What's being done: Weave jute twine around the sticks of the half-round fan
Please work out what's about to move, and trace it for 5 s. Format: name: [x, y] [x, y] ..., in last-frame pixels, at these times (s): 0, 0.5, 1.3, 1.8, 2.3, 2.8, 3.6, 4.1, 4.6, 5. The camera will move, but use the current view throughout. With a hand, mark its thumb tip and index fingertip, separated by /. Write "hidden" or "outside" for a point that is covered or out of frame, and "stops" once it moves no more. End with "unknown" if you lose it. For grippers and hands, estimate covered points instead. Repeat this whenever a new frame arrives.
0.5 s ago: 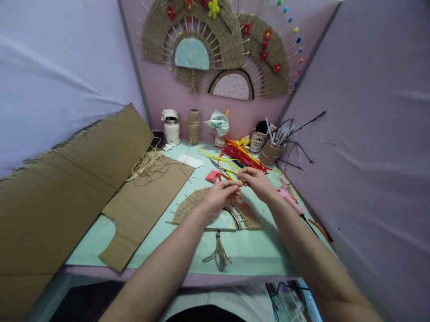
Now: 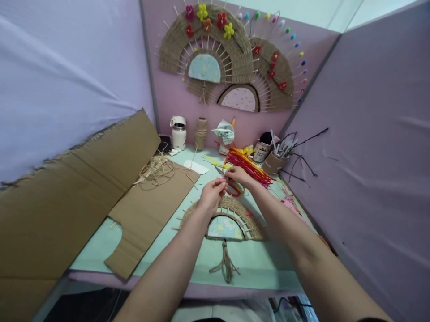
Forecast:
small pipe cleaner piece: [226, 182] [215, 182] [216, 182] [219, 182] [221, 183] [222, 184] [226, 181] [221, 187] hidden hidden
left hand: [228, 181]/[226, 181] [215, 176]/[214, 179] [215, 177]/[213, 180] [215, 183]/[215, 179] [216, 182]/[216, 179] [216, 182]/[215, 179] [221, 177]/[228, 175] [207, 175]/[224, 170] [196, 173]/[215, 167] [200, 174]/[220, 169]
right hand: [226, 174]/[227, 178] [227, 177]/[225, 180] [227, 183]/[227, 184] [227, 182]/[224, 181] [229, 185]/[230, 186] [229, 185]/[229, 187] [241, 186]/[235, 185] [226, 208]/[222, 188] [220, 212]/[217, 189] [219, 212]/[218, 186]

